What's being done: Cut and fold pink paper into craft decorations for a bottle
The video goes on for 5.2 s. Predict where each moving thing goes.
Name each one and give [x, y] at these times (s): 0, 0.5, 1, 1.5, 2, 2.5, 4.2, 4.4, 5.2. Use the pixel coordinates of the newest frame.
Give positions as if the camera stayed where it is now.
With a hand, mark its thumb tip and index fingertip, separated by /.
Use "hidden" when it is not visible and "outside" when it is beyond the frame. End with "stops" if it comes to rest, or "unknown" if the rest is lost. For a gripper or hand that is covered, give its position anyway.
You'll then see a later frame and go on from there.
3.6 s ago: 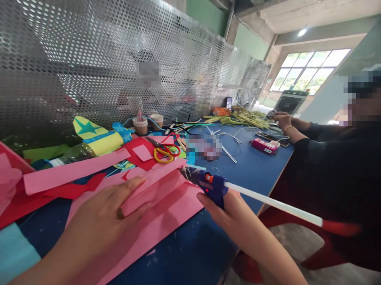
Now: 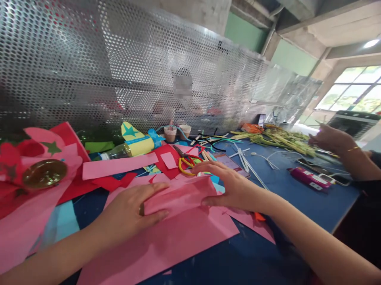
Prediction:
bottle wrapped in pink paper: [179, 197] [177, 197] [174, 199] [175, 199] [179, 197] [178, 197] [178, 192] [171, 195] [179, 194]
left hand: [167, 207]/[167, 185] [168, 214]/[172, 189] [168, 216]/[175, 195] [167, 217]/[175, 198] [165, 216]/[165, 195] [162, 216]/[162, 194] [154, 201]/[152, 196] [155, 207]/[147, 205] [156, 204]/[152, 199]
right hand: [201, 201]/[193, 176] [191, 201]/[184, 189] [193, 200]/[187, 197] [199, 204]/[190, 204] [210, 172]/[204, 171] [203, 186]/[197, 181] [208, 189]/[199, 173] [184, 217]/[171, 188] [226, 194]/[215, 192]

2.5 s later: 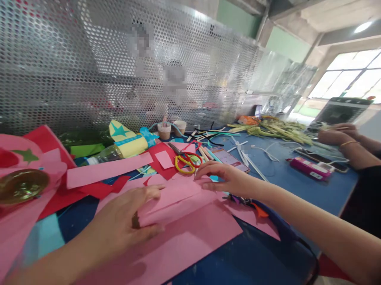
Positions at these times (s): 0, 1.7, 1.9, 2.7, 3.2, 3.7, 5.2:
blue hot glue gun: [257, 207] [257, 207] [257, 207] [257, 207] [257, 207] hidden [272, 188]
bottle wrapped in pink paper: [175, 201] [175, 196] [167, 201] [176, 199] [177, 173] [164, 161] [157, 171]
left hand: [159, 224]/[158, 199] [149, 208]/[146, 203] [150, 215]/[141, 214] [151, 212]/[146, 207] [140, 190]/[116, 147] [160, 143]/[169, 146] [152, 155]/[166, 157]
right hand: [202, 187]/[195, 182] [208, 193]/[196, 175] [182, 224]/[167, 192] [228, 195]/[216, 193] [199, 195]/[192, 159] [184, 178]/[175, 163] [270, 201]/[264, 178]

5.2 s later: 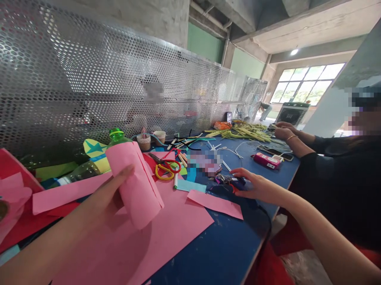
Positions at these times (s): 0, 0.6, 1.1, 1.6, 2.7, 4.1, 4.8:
bottle wrapped in pink paper: [134, 182] [134, 188] [155, 176] [166, 171] [166, 211] [155, 197] [148, 194]
left hand: [126, 168]/[143, 168] [152, 193]/[149, 168] [132, 175]/[149, 170] [150, 186]/[152, 166] [136, 223]/[144, 184] [121, 230]/[132, 187] [120, 181]/[121, 231]
right hand: [234, 193]/[230, 175] [137, 195]/[137, 159] [162, 143]/[155, 157] [175, 139]/[160, 153] unknown

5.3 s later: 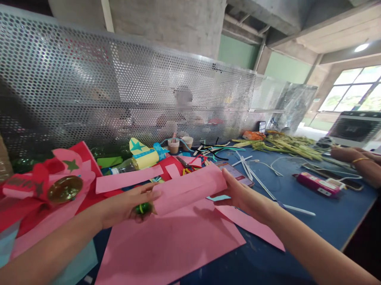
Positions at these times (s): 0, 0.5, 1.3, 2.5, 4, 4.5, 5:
bottle wrapped in pink paper: [188, 191] [190, 200] [183, 210] [168, 184] hidden hidden [163, 171]
red and yellow handled scissors: [187, 167] [187, 167] [187, 167] [204, 165] [215, 222] [209, 222] [220, 213]
left hand: [165, 191]/[164, 189] [165, 205]/[168, 187] [177, 216]/[178, 201] [151, 212]/[159, 177] unknown
right hand: [219, 168]/[206, 177] [203, 199]/[206, 183] [191, 218]/[189, 204] [187, 169]/[187, 166] [218, 256]/[212, 207] [217, 261]/[215, 212] [226, 238]/[209, 213]

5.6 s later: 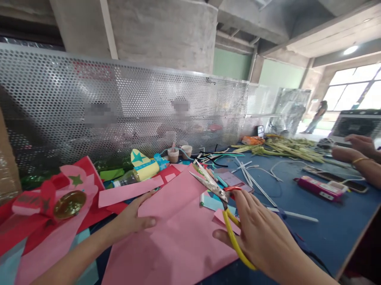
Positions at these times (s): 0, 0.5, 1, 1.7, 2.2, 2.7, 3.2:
bottle wrapped in pink paper: [171, 195] [172, 196] [172, 197] [172, 198] [167, 198] [167, 213] [154, 198]
red and yellow handled scissors: [224, 199] [224, 201] [226, 204] [228, 207] [200, 178] [187, 185] [187, 185]
right hand: [215, 227]/[227, 201] [211, 228]/[226, 201] [211, 231]/[228, 213] [216, 223]/[234, 222] [197, 184]/[198, 179] [174, 234]/[175, 194] [156, 226]/[160, 192]

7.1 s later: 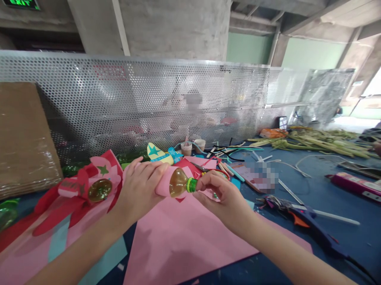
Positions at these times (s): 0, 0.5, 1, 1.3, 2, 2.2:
bottle wrapped in pink paper: [163, 180] [161, 176] [170, 201] [174, 203] [169, 198] [175, 194]
left hand: [167, 184]/[170, 168] [174, 186]/[167, 162] [168, 171]/[171, 175] [163, 168]/[166, 172] [151, 164]/[154, 169] [151, 167]/[151, 172]
right hand: [195, 191]/[199, 194] [205, 178]/[201, 187] [174, 226]/[179, 196] [187, 199]/[174, 217] [176, 224]/[182, 193] [194, 191]/[196, 187]

